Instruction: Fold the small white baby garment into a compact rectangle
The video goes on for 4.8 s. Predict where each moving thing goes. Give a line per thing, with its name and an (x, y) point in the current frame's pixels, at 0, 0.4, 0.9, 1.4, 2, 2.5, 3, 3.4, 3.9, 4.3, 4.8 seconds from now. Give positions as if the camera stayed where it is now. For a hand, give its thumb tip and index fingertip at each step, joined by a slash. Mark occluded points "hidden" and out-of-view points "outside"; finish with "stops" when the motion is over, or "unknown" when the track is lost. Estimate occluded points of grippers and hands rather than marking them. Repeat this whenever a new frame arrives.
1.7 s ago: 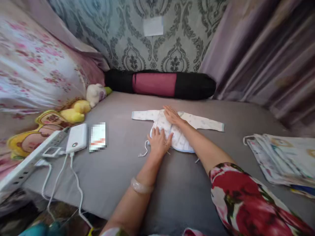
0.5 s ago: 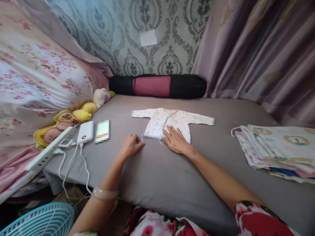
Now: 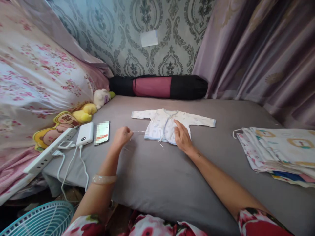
left hand: (130, 133)/(131, 135) (158, 113)/(159, 110) (170, 133)/(171, 127) (171, 134)/(172, 127) (174, 131)/(173, 129) (182, 124)/(183, 121) (186, 123)/(185, 117) (188, 124)/(186, 116) (190, 125)/(186, 115) (185, 122)/(185, 116) (165, 119)/(168, 117)
right hand: (176, 128)/(173, 120) (186, 124)/(183, 118) (170, 136)/(173, 129) (177, 134)/(182, 127) (197, 122)/(194, 124) (213, 122)/(215, 122) (211, 119)/(209, 119) (207, 107)/(204, 107) (197, 104)/(195, 104) (192, 105)/(189, 105) (184, 108)/(182, 108)

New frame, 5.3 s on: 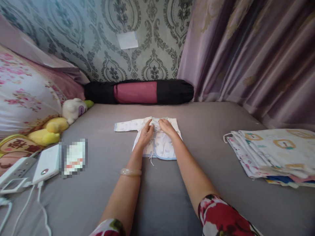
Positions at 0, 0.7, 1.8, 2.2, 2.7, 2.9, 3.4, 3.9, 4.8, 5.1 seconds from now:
left hand: (154, 126)/(153, 120) (155, 128)/(157, 126) (156, 129)/(157, 124) (157, 131)/(157, 126) (149, 131)/(153, 126) (148, 131)/(153, 127) (141, 126)/(146, 122) (122, 128)/(122, 125) (121, 129)/(122, 126) (118, 127)/(119, 123)
right hand: (160, 121)/(156, 125) (160, 125)/(163, 122) (165, 122)/(172, 118) unknown

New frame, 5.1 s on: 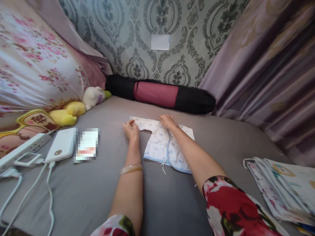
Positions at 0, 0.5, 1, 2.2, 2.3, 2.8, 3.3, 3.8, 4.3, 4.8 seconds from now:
left hand: (132, 124)/(134, 120) (132, 117)/(130, 115) (136, 117)/(134, 117) (155, 111)/(153, 112) (158, 111)/(156, 113) (177, 126)/(175, 127) (165, 127)/(165, 124) (162, 130)/(163, 126) (170, 130)/(171, 125) (171, 132)/(169, 127)
right hand: (160, 118)/(159, 122) (158, 120)/(158, 122) (160, 123)/(158, 123) (164, 123)/(161, 123) (173, 123)/(169, 123) (182, 128)/(176, 129) (177, 131)/(177, 132) (180, 134)/(180, 136) (178, 132)/(176, 128) (174, 135)/(173, 128)

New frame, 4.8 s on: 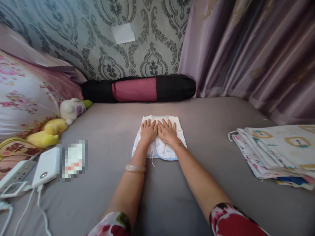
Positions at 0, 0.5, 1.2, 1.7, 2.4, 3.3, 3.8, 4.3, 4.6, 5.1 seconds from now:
small white baby garment with blue trim: (159, 138) (159, 138) (159, 138) (159, 138) (159, 138) (160, 137) (159, 134) (160, 127) (160, 123) (161, 123)
left hand: (157, 125)/(155, 121) (153, 125)/(150, 120) (152, 125)/(150, 121) (156, 144)/(154, 135) (147, 162)/(149, 151) (132, 157)/(142, 150) (139, 148)/(141, 146) (141, 129)/(143, 127) (144, 120)/(146, 118) (145, 118)/(145, 119)
right hand: (159, 128)/(158, 121) (163, 125)/(165, 120) (163, 125)/(165, 120) (162, 143)/(166, 133) (172, 182)/(163, 173) (191, 160)/(177, 155) (182, 149)/(177, 149) (178, 131)/(173, 125) (176, 120)/(172, 114) (177, 117)/(175, 116)

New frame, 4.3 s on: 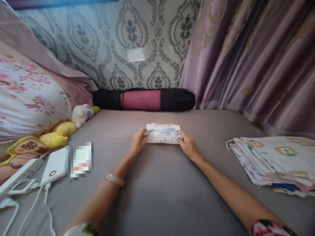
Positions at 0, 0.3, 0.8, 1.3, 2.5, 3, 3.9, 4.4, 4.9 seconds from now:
left hand: (146, 134)/(148, 133) (148, 127)/(151, 124) (149, 125)/(149, 125) (146, 124)/(146, 125) (161, 128)/(159, 125) (153, 128)/(150, 124) (157, 129)/(152, 125) (156, 129)/(152, 125) (161, 130)/(160, 126)
right hand: (180, 137)/(175, 131) (178, 127)/(174, 122) (179, 125)/(177, 124) (180, 124)/(179, 124) (163, 130)/(162, 126) (168, 129)/(169, 124) (168, 130)/(173, 125) (168, 129)/(172, 125) (163, 130)/(164, 126)

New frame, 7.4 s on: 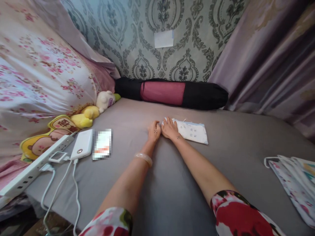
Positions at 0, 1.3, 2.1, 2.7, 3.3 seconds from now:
left hand: (156, 124)/(159, 122) (171, 130)/(172, 126) stops
right hand: (162, 124)/(164, 119) (174, 127)/(173, 121) (179, 127)/(179, 122) (185, 129)/(186, 124) (192, 130)/(195, 125)

